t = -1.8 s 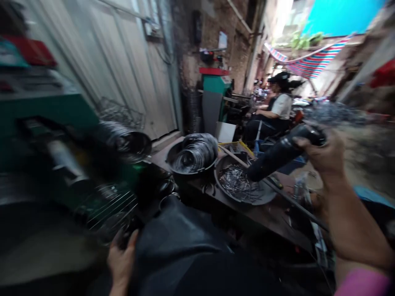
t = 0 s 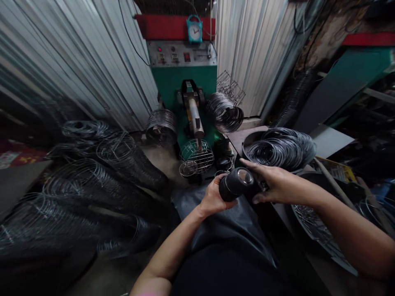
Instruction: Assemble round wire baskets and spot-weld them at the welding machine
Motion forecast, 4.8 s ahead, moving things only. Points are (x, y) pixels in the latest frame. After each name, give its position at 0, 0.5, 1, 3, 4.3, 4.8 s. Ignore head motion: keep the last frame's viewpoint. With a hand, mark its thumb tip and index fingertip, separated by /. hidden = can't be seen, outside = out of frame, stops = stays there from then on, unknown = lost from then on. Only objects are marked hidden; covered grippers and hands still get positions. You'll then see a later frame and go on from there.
black thermos bottle: (229, 187) (228, 191) (221, 198) (209, 190) hidden hidden
black thermos lid: (243, 180) (243, 185) (264, 168) hidden hidden hidden
left hand: (236, 203)/(228, 175) (234, 205)/(229, 180) (226, 217)/(224, 184) (215, 197)/(211, 174) unknown
right hand: (251, 195)/(239, 162) (243, 195)/(240, 169) (270, 176)/(265, 157) unknown

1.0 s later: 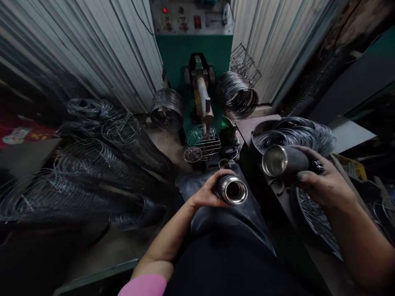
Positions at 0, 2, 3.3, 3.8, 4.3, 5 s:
black thermos bottle: (230, 188) hidden hidden hidden (219, 179) (239, 184)
black thermos lid: (284, 162) hidden hidden hidden (287, 179) (257, 177)

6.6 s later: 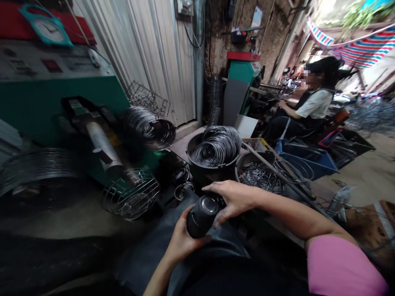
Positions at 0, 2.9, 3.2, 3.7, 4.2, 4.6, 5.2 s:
round wire basket: (131, 193) (131, 193) (131, 193) (122, 188) (123, 209) (134, 202) (129, 207)
left hand: (209, 236)/(196, 206) (133, 241)/(134, 233) (112, 226)/(95, 224) (126, 202)/(99, 198) (139, 220)/(106, 206) (147, 211)/(123, 193) (146, 214)/(124, 196)
right hand: (215, 228)/(200, 192) (210, 174)/(211, 174) (177, 195)/(178, 191) (186, 185)/(187, 182) (183, 196)/(183, 194) (163, 206)/(158, 200) (167, 194)/(163, 186)

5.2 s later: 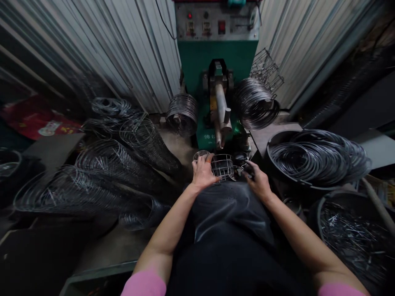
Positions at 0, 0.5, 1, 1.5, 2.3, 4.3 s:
right hand: (242, 175)/(242, 166) (240, 186)/(237, 181) (228, 178)/(224, 178) (227, 180)/(222, 176) (228, 171)/(218, 168) (246, 184)/(246, 182)

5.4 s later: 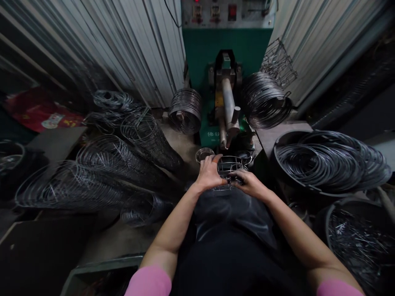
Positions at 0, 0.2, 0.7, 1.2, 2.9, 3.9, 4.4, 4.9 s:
round wire basket: (228, 171) (228, 170) (226, 164) (225, 159) (222, 158) (224, 169) (226, 164) (225, 162)
left hand: (227, 181)/(224, 155) (229, 181)/(223, 154) (226, 175)/(221, 149) (226, 164)/(221, 142) (227, 164)/(220, 153) (223, 180)/(219, 155) (223, 174)/(222, 151) (224, 169)/(221, 147)
right hand: (232, 182)/(227, 176) (232, 180)/(226, 176) (231, 172)/(224, 170) (233, 163)/(225, 159) (255, 201)/(253, 198) (228, 180)/(222, 176) (229, 173)/(224, 172) (229, 168)/(224, 167)

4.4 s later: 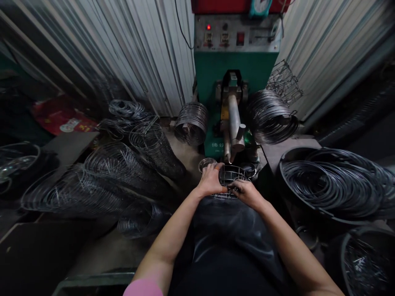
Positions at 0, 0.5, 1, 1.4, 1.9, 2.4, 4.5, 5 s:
round wire basket: (229, 179) (227, 177) (228, 172) (227, 163) (229, 172) (229, 174) (127, 235) (132, 223)
left hand: (225, 189)/(225, 165) (226, 184)/(224, 161) (228, 175)/(222, 155) (227, 168)/(220, 149) (228, 173)/(221, 153) (229, 180)/(222, 157) (114, 232)/(119, 227) (144, 222)/(141, 220)
right hand: (232, 190)/(226, 188) (231, 184)/(226, 183) (233, 176)/(227, 173) (241, 178)/(239, 173) (243, 213)/(243, 212) (248, 197)/(246, 196) unknown

